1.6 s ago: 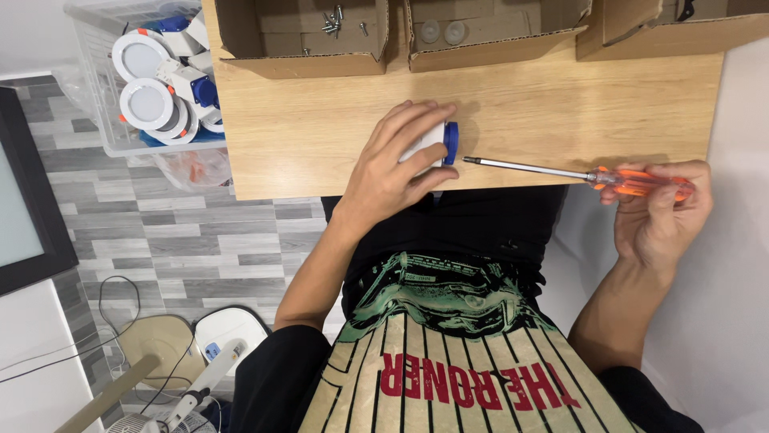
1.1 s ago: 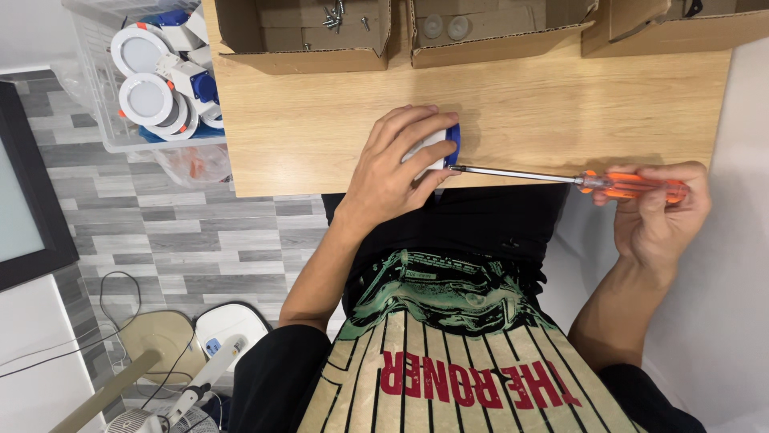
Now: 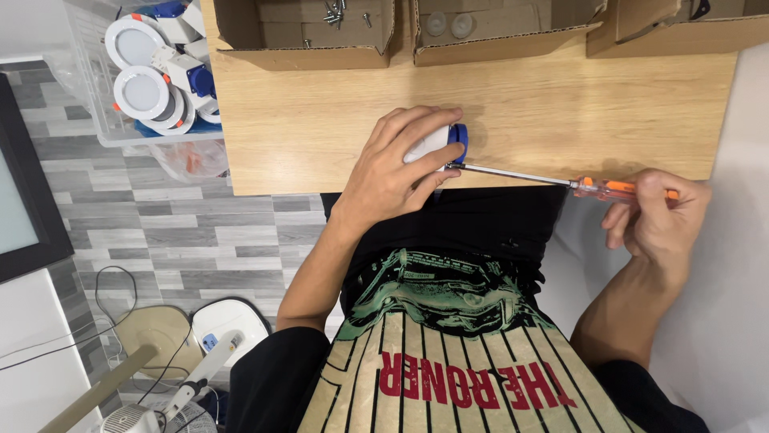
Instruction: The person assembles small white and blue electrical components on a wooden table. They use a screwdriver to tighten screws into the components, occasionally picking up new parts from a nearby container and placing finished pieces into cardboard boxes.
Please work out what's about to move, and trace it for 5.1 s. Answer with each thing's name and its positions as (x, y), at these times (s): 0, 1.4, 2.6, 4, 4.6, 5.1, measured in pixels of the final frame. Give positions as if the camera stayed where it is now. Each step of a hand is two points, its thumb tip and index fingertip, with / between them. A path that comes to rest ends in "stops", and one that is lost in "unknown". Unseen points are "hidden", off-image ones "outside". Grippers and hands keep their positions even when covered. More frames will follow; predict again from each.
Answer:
right hand: (646, 170)/(631, 219) (612, 193)/(610, 180) (603, 200)/(611, 167) (603, 198)/(639, 183) (607, 198)/(633, 182) (613, 193)/(616, 181)

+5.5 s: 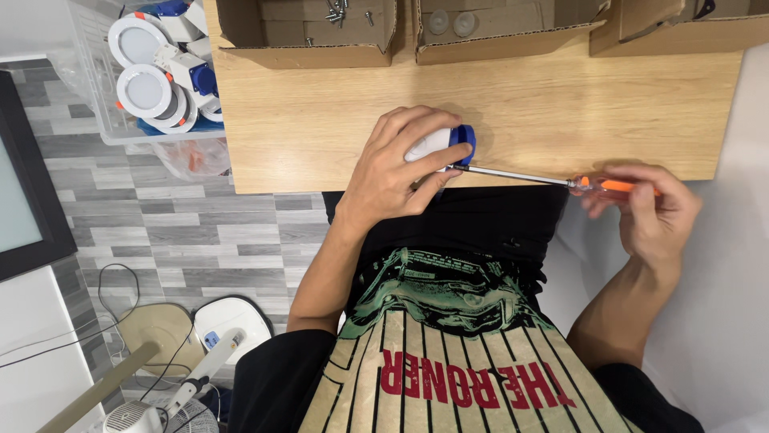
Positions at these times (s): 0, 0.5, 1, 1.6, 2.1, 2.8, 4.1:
orange-handled screwdriver: (561, 182) (565, 182) (567, 180) (569, 182) (565, 183) (585, 191) (595, 170)
left hand: (458, 166)/(467, 149) (449, 167)/(468, 150) (447, 166)/(468, 150) (448, 165)/(464, 151) (448, 165)/(465, 153) (458, 167)/(462, 158) (455, 154)/(437, 106)
right hand: (637, 182)/(611, 172) (610, 203)/(629, 176) (609, 199)/(633, 187) (619, 191)/(636, 182) (623, 186)/(625, 177) (628, 219)/(651, 204) (644, 207)/(663, 187)

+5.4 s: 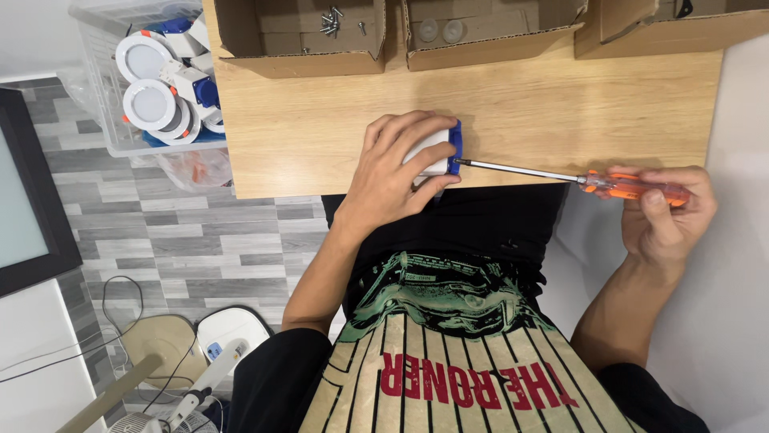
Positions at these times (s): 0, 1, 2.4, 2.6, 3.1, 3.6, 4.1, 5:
orange-handled screwdriver: (576, 179) (560, 190) (555, 196) (554, 199) (553, 200) (554, 191) stops
right hand: (648, 191)/(648, 179) (621, 184)/(600, 197) (597, 221)/(605, 200) (596, 226)/(604, 203) (604, 222)/(600, 197) (606, 205)/(597, 184) (587, 217)/(600, 202) (595, 220)/(608, 180)

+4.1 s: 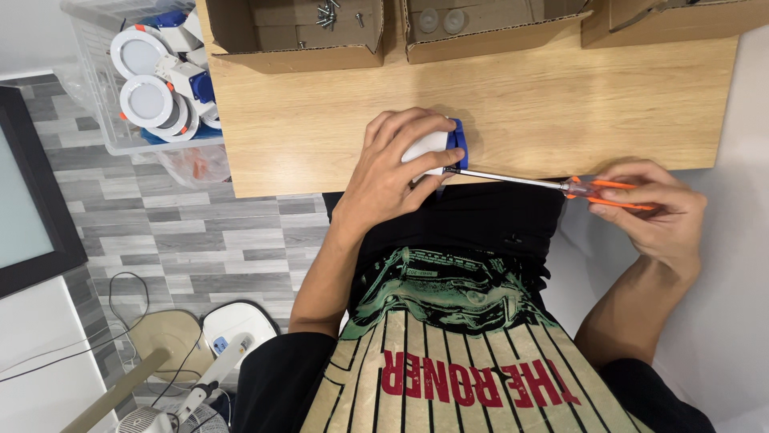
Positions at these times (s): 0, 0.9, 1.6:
right hand: (591, 211)/(605, 196) (600, 216)/(613, 174) (617, 205)/(614, 171)

